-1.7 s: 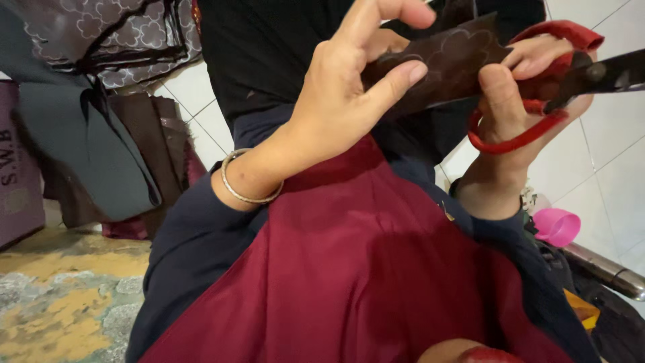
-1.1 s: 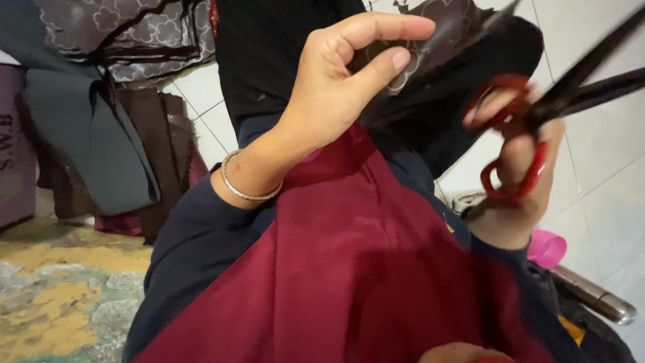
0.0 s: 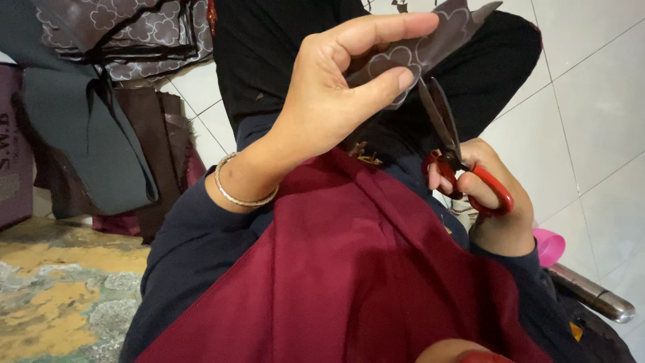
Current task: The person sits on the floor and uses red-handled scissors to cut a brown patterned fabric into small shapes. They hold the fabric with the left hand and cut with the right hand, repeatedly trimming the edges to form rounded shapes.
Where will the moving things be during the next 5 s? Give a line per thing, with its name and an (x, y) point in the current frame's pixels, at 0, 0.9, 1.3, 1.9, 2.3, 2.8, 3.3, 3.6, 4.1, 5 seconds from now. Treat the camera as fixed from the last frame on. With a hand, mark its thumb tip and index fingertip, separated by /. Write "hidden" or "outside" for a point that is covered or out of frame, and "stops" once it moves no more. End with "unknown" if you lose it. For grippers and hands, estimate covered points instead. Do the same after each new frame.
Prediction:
red-handled scissors: (455, 158) (463, 151) (466, 146) (469, 144) (473, 149) (475, 156) (475, 156) (476, 155) (477, 151) (472, 139)
brown flower-patterned fabric sheet: (425, 50) (448, 49) (453, 45) (467, 45) (472, 65) (477, 86) (484, 81) (490, 77) (494, 71) (500, 61)
left hand: (405, 74)/(424, 22) (423, 82)/(452, 28) (430, 80)/(453, 31) (439, 77)/(463, 32) (439, 91)/(467, 53) (439, 105)/(477, 65) (447, 102)/(483, 62) (457, 97)/(494, 53) (452, 98)/(487, 49) (457, 92)/(492, 11)
right hand: (466, 181)/(435, 187) (469, 174)/(445, 171) (466, 172)/(455, 165) (475, 170)/(454, 164) (477, 178)/(459, 164) (479, 188)/(474, 181) (482, 181)/(465, 178) (474, 181)/(469, 180) (482, 173)/(465, 176) (482, 163)/(462, 174)

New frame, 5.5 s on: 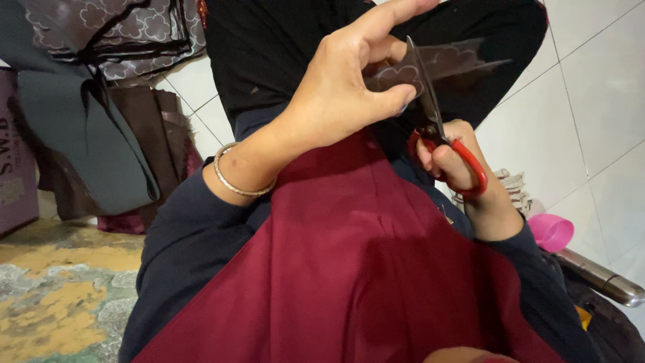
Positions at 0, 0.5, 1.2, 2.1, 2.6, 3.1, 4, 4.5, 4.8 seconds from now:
red-handled scissors: (436, 129) (499, 101) (541, 83) (547, 70) (444, 120) (440, 116) (440, 119) stops
brown flower-patterned fabric sheet: (441, 63) (393, 48) stops
small brown fabric flower piece: hidden (409, 57) (441, 74) (434, 75) (418, 79) (420, 83) (419, 84) stops
left hand: (402, 94)/outside (408, 52)/(403, 29) (439, 91)/(441, 65) (432, 90)/(437, 67) (432, 91)/(431, 85) (433, 95)/(417, 105) (431, 94)/(412, 103) (432, 102)/(403, 113) (430, 103)/(404, 112)
right hand: (444, 154)/(433, 167) (426, 126)/(441, 93) (459, 94)/(483, 83) (486, 106)/(484, 65) (438, 169)/(424, 114) (443, 164)/(420, 122) (455, 172)/(423, 128) (460, 175)/(416, 125) (461, 178)/(414, 131)

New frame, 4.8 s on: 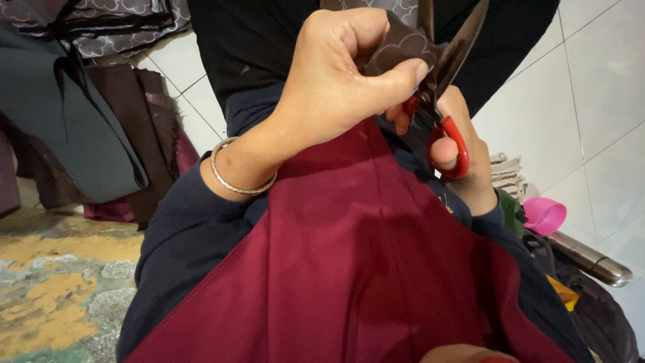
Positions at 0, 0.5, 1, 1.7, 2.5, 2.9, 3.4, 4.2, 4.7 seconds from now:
red-handled scissors: (429, 91) (430, 95) (431, 99) (430, 96) (451, 112) (448, 111) (449, 115) (446, 116) (443, 116)
small brown fabric flower piece: (404, 48) (403, 49) (402, 50) (398, 52) (388, 29) (389, 33) (386, 30) (390, 14) (389, 14)
left hand: (418, 66)/(387, 78) (416, 69)/(390, 78) (418, 69)/(400, 78) (411, 67)/(364, 75) (407, 49)/(375, 66) (408, 53)/(380, 60) (407, 50)/(393, 49) (402, 40)/(388, 39) (406, 39)/(396, 38)
right hand: (453, 156)/(401, 103) (462, 153)/(410, 115) (464, 150)/(413, 109) (452, 156)/(416, 128) (438, 161)/(437, 129) (435, 163)/(440, 133) (434, 165)/(440, 134) (446, 158)/(433, 137) (446, 158)/(430, 141)

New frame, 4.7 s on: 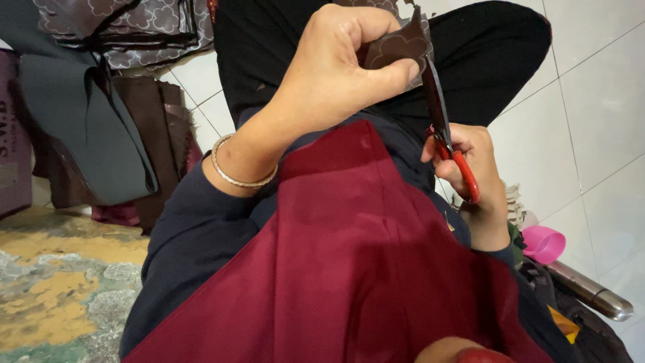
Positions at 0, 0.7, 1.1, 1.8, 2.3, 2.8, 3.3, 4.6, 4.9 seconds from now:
red-handled scissors: (442, 136) (440, 131) (442, 130) (437, 123) (440, 117) (440, 126) (432, 116) (435, 99) (440, 106)
small brown fabric flower piece: (398, 48) (396, 38) (399, 32) (396, 20) (415, 9) (408, 24) (397, 11) (394, 24) (398, 23)
left hand: (411, 69)/(403, 67) (412, 55)/(391, 65) (414, 47)/(401, 55) (414, 35)/(402, 45) (436, 32)/(425, 33) (430, 44)/(417, 50) (414, 25)/(400, 34) (408, 34)/(398, 38) (409, 39)/(411, 15)
right hand: (444, 173)/(430, 158) (429, 166)/(429, 155) (431, 165)/(429, 154) (427, 157)/(426, 150) (426, 145)/(431, 153) (433, 157)/(430, 161) (420, 140)/(421, 147) (434, 132)/(413, 131) (432, 137)/(417, 120)

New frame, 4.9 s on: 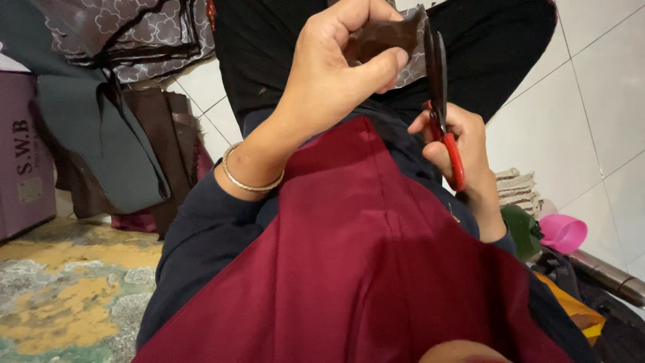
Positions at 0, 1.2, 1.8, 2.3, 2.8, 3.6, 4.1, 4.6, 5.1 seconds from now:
red-handled scissors: (440, 116) (428, 112) (425, 110) (416, 107) (412, 107) (410, 110) (410, 111) (408, 112) (415, 114)
small brown fabric flower piece: (389, 39) (401, 71) (396, 61) (388, 60) (381, 60) (377, 65) (377, 66) (372, 66) (371, 69)
left hand: (401, 55)/(402, 30) (411, 85)/(401, 86) (409, 73)/(399, 79) (405, 71)/(388, 83) (399, 69)/(384, 81) (392, 78)/(379, 84) (393, 79)/(380, 86) (389, 82)/(370, 87) (388, 85)/(371, 91)
right hand: (433, 151)/(418, 128) (427, 155)/(403, 132) (427, 151)/(402, 128) (420, 147)/(393, 125) (419, 145)/(391, 127) (419, 152)/(398, 136) (416, 154)/(393, 136) (413, 151)/(395, 133) (421, 156)/(400, 130)

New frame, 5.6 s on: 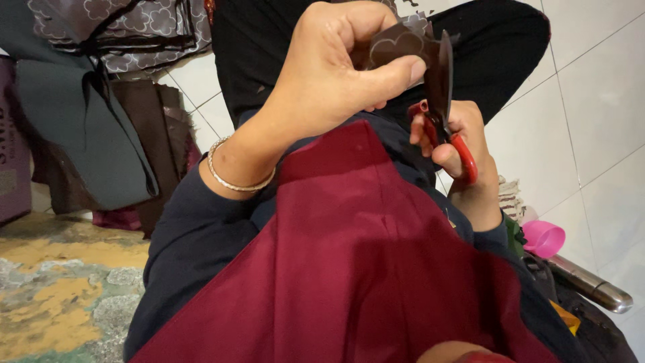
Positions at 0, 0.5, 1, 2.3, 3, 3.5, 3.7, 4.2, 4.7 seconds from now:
red-handled scissors: (439, 116) (433, 114) (422, 111) (403, 108) (489, 83) (472, 96) (474, 100) (471, 103) (481, 109)
small brown fabric flower piece: (397, 48) (392, 37) (377, 34) (364, 36) (302, 15) (289, 45) (287, 46) (280, 43) (281, 43)
left hand: (417, 66)/(394, 70) (413, 56)/(392, 61) (398, 48)/(376, 61) (376, 48)/(363, 53) (312, 20)/(299, 3) (297, 42)/(286, 37) (296, 46)/(286, 40) (292, 37)/(278, 27) (293, 37)/(279, 25)
right hand: (446, 158)/(416, 127) (435, 155)/(417, 135) (425, 149)/(408, 133) (406, 139)/(395, 141) (448, 91)/(483, 69) (449, 93)/(497, 79) (449, 93)/(498, 83) (446, 96)/(492, 87) (455, 94)/(508, 90)

